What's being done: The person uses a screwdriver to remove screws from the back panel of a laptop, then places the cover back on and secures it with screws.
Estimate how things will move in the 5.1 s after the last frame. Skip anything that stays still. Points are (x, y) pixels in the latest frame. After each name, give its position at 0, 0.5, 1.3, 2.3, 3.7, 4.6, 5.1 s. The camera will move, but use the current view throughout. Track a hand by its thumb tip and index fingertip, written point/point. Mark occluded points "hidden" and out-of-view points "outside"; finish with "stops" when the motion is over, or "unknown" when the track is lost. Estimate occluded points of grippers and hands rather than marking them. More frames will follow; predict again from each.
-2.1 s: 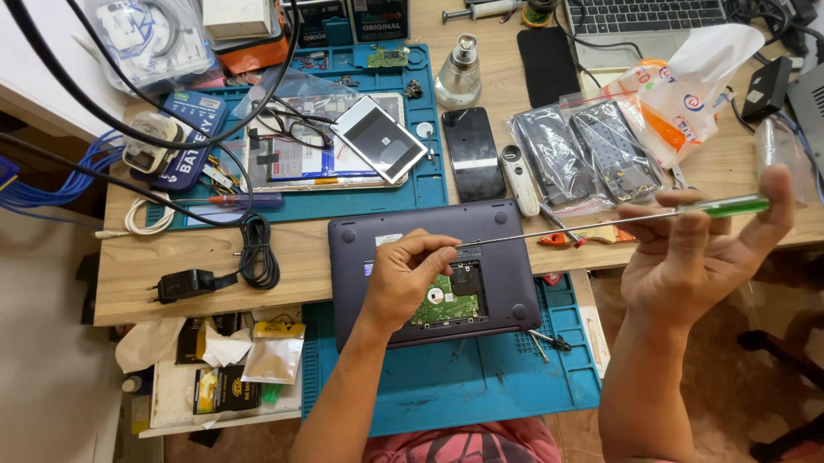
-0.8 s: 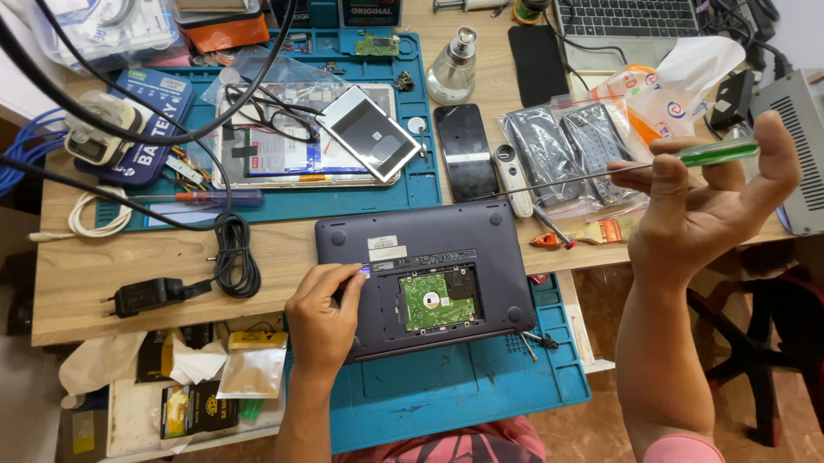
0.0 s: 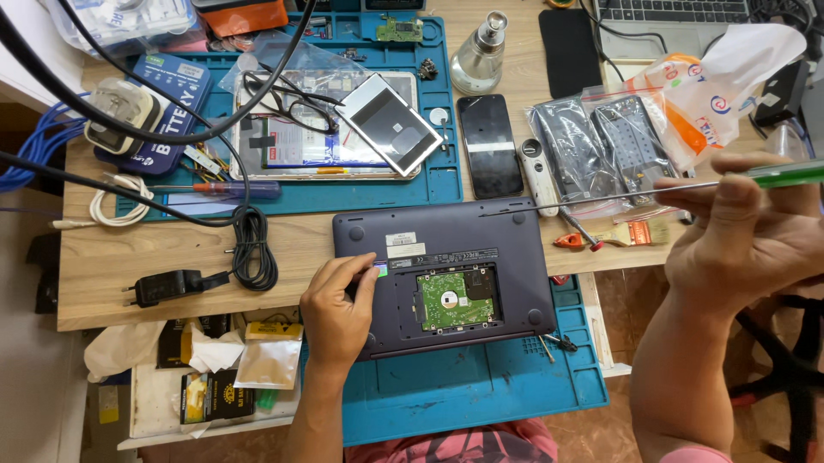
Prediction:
long green-handled screwdriver: (657, 192) (553, 158) (456, 144) (381, 157) (399, 173) (403, 196) (401, 182)
right hand: (738, 169)/(726, 169) (598, 140)/(686, 89) (477, 122)/(530, 69) (400, 142)/(408, 80) (408, 143)/(407, 91) (374, 169)/(395, 128) (383, 142)/(388, 104)

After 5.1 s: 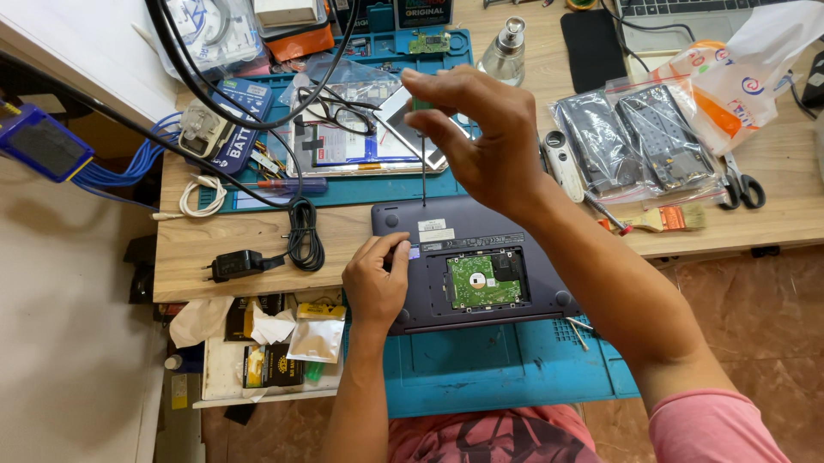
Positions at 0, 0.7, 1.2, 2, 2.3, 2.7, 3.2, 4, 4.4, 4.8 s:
long green-handled screwdriver: (422, 149) (436, 145) (545, 125) (596, 143) (581, 132) (591, 126) (586, 132) (594, 144) (602, 137) (596, 141)
right hand: (408, 119)/(409, 85) (422, 127)/(418, 77) (567, 103)/(617, 50) (586, 143)/(632, 97) (599, 104)/(582, 81) (587, 118)/(607, 61) (583, 122)/(596, 75) (602, 107)/(617, 82) (637, 109)/(616, 72) (620, 102)/(625, 69)

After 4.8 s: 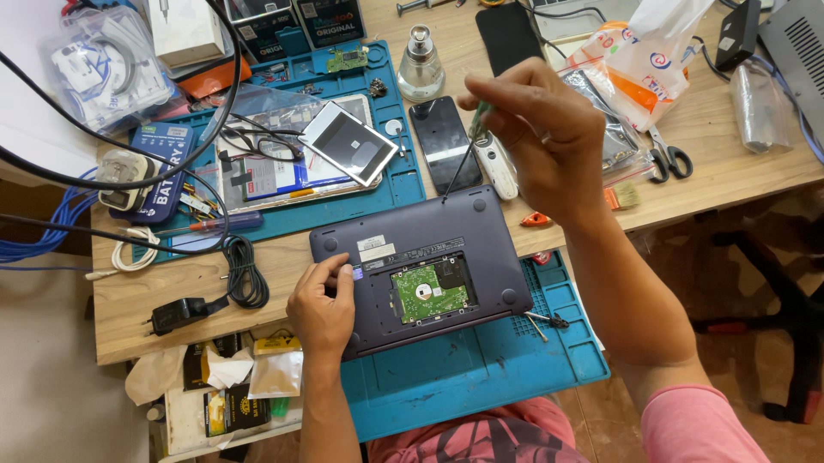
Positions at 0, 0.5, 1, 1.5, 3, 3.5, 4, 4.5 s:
long green-handled screwdriver: (467, 152) (464, 155) (468, 153) (533, 121) (550, 153) (554, 148) (507, 126) (486, 128)
left hand: (345, 269)/(349, 258) (345, 269)/(348, 258) (344, 269)/(348, 259) (343, 269)/(347, 259) (440, 226)/(439, 217) (426, 234)/(415, 207) (363, 262)/(365, 244) (360, 261)/(363, 244)
right hand: (485, 109)/(473, 80) (486, 109)/(466, 91) (486, 113)/(478, 86) (570, 81)/(640, 12) (614, 108)/(657, 74) (616, 103)/(664, 68) (536, 97)/(583, 31) (510, 103)/(542, 35)

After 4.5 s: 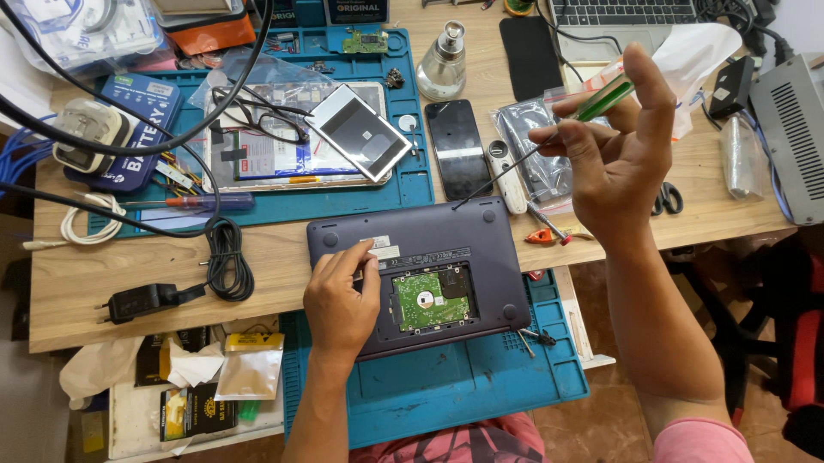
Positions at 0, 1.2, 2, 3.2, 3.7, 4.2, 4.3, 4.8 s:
long green-handled screwdriver: (545, 143) (537, 159) (565, 158) (518, 155) (518, 159) (519, 162) (511, 162) (523, 161)
left hand: (370, 261)/(374, 243) (409, 233)/(422, 234) (448, 133)/(449, 130) (363, 279)/(366, 269) (369, 277)/(369, 268) stops
right hand: (572, 120)/(633, 57) (546, 132)/(590, 99) (563, 149)/(607, 104) (550, 130)/(562, 94) unknown

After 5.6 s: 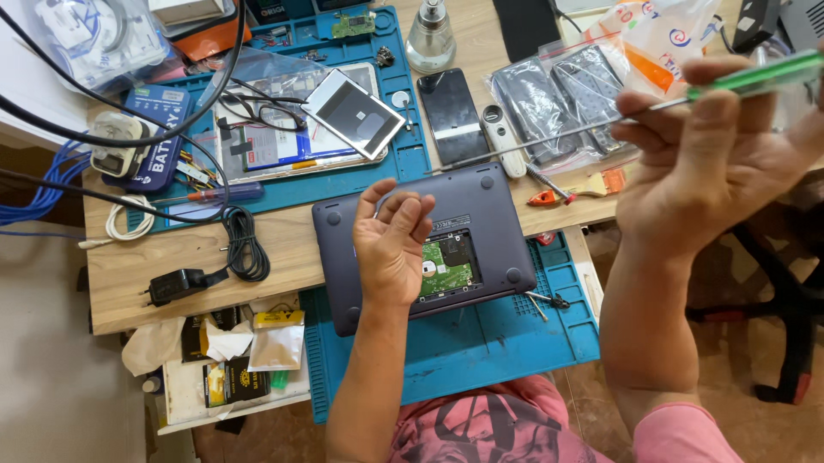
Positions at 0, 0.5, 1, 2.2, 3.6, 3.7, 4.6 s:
long green-handled screwdriver: (627, 117) (641, 150) (665, 109) (568, 107) (561, 103) (575, 104) (574, 100)
left hand: (411, 206)/(391, 184) (447, 213)/(426, 193) (409, 250)/(379, 214) (385, 267)/(356, 229) (454, 131)/(452, 121) (453, 125)/(447, 131) (343, 261)/(342, 261)
right hand: (725, 90)/(813, 60) (742, 121)/outside (732, 83)/outside (593, 82)/(646, 25) (586, 70)/(604, 23) (576, 79)/(620, 41) (592, 65)/(617, 17)

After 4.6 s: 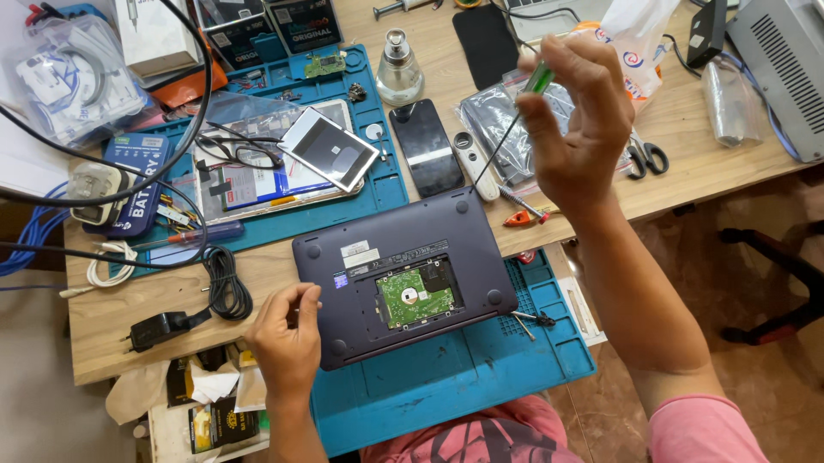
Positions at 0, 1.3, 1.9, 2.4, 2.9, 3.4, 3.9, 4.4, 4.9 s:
long green-handled screwdriver: (512, 126) (509, 128) (494, 128) (552, 242) (534, 253) (524, 265) (474, 318) (453, 322) (394, 368)
left hand: (315, 289)/(314, 289) (311, 316)/(314, 315) (312, 321)/(312, 321) (368, 321)/(346, 287) (372, 330)/(351, 302) (372, 351)/(342, 306) (410, 339)/(416, 331) (410, 335)/(418, 333) (417, 329)/(417, 328)
right hand: (525, 92)/(542, 49) (512, 94)/(544, 66) (505, 103)/(527, 56) (636, 217)/(700, 180) (606, 239)/(667, 202) (592, 253)/(653, 200) (505, 295)/(536, 283) (473, 313)/(495, 287) (438, 365)/(417, 348)

